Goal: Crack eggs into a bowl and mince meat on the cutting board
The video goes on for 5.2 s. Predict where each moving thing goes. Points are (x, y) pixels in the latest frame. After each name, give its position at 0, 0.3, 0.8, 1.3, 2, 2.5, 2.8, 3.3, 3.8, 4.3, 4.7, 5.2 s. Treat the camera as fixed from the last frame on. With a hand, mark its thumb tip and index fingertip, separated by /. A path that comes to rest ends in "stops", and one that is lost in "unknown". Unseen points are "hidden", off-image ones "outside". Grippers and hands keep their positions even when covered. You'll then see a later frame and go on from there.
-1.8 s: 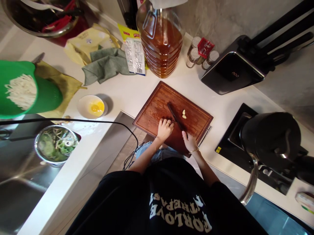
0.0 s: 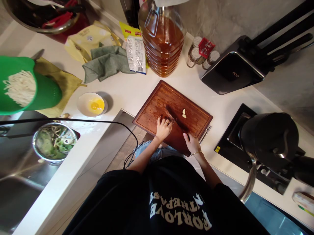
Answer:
black kitchen knife: (176, 119) (175, 118) (176, 113) (175, 121) (169, 117) (173, 118) (175, 119) (176, 119) (174, 118) (175, 118) (176, 123) (170, 116)
left hand: (172, 125)/(173, 123) (172, 125)/(173, 122) (171, 126)/(174, 120) (172, 124)/(170, 124) (172, 126)/(171, 126) (169, 119)/(167, 120) (171, 123)/(170, 124) (171, 122)/(172, 119) (172, 125)/(173, 123) stops
right hand: (185, 134)/(184, 136) (184, 132)/(183, 134) (184, 127)/(180, 132) (182, 137)/(180, 138) (175, 131)/(176, 132) unknown

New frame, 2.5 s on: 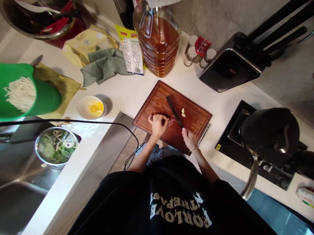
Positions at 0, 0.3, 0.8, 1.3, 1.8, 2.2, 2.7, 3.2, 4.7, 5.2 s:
left hand: (168, 119)/(167, 120) (170, 122)/(169, 123) (170, 122)/(171, 118) (172, 125)/(173, 122) stops

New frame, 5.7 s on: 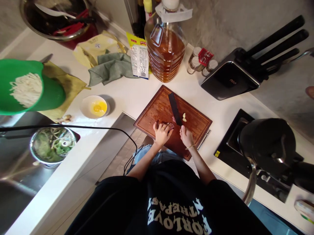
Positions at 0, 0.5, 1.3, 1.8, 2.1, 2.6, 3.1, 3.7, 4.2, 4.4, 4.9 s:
black kitchen knife: (176, 112) (181, 117) (175, 124) (173, 126) (172, 124) (177, 115) (175, 123) (172, 119) (175, 119) (175, 122) (175, 119)
left hand: (172, 130)/(172, 126) (172, 122)/(171, 123) (172, 129)/(172, 128) stops
right hand: (182, 126)/(178, 132) (187, 132)/(183, 138) (181, 141)/(179, 142) (179, 142)/(179, 143) (178, 139)/(179, 140) (183, 129)/(178, 135) (181, 139)/(179, 141) (179, 133)/(177, 135) (182, 135)/(179, 137) (183, 138)/(180, 140) (181, 133)/(179, 134)

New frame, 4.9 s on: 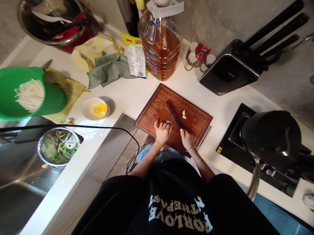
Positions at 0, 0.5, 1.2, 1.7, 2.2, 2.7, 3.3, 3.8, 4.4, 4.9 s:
black kitchen knife: (175, 116) (173, 121) (170, 119) (175, 115) (173, 122) (174, 121) (173, 123) (175, 125) (170, 113) (171, 115)
left hand: (171, 127)/(171, 126) (171, 125)/(171, 125) (171, 125)/(171, 126) (172, 127)/(171, 124) (170, 125)/(170, 126) (165, 123)/(165, 125) (170, 126)/(171, 125) (171, 124)/(170, 124) (171, 125)/(170, 126) (170, 127)/(171, 123)
right hand: (181, 129)/(179, 131) (181, 137)/(179, 138) (176, 132)/(177, 134) (182, 130)/(179, 135) (180, 138)/(178, 140) (181, 138)/(179, 140) (179, 139)/(178, 142) (181, 141)/(179, 143) (176, 127)/(174, 130) unknown

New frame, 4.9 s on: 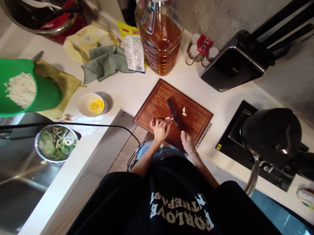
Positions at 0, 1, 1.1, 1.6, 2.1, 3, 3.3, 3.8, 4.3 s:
black kitchen knife: (171, 112) (171, 116) (170, 114) (176, 117) (175, 120) (177, 121) (171, 115) (179, 126) (173, 120)

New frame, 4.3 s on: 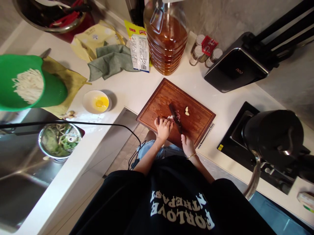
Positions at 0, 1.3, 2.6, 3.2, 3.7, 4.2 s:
black kitchen knife: (176, 119) (182, 122) (176, 121) (174, 119) (174, 116) (179, 120)
right hand: (183, 135)/(180, 137) (190, 137)/(188, 143) (183, 137)/(181, 140) (180, 135)/(179, 138) (178, 131)/(177, 132) (185, 136)/(182, 137)

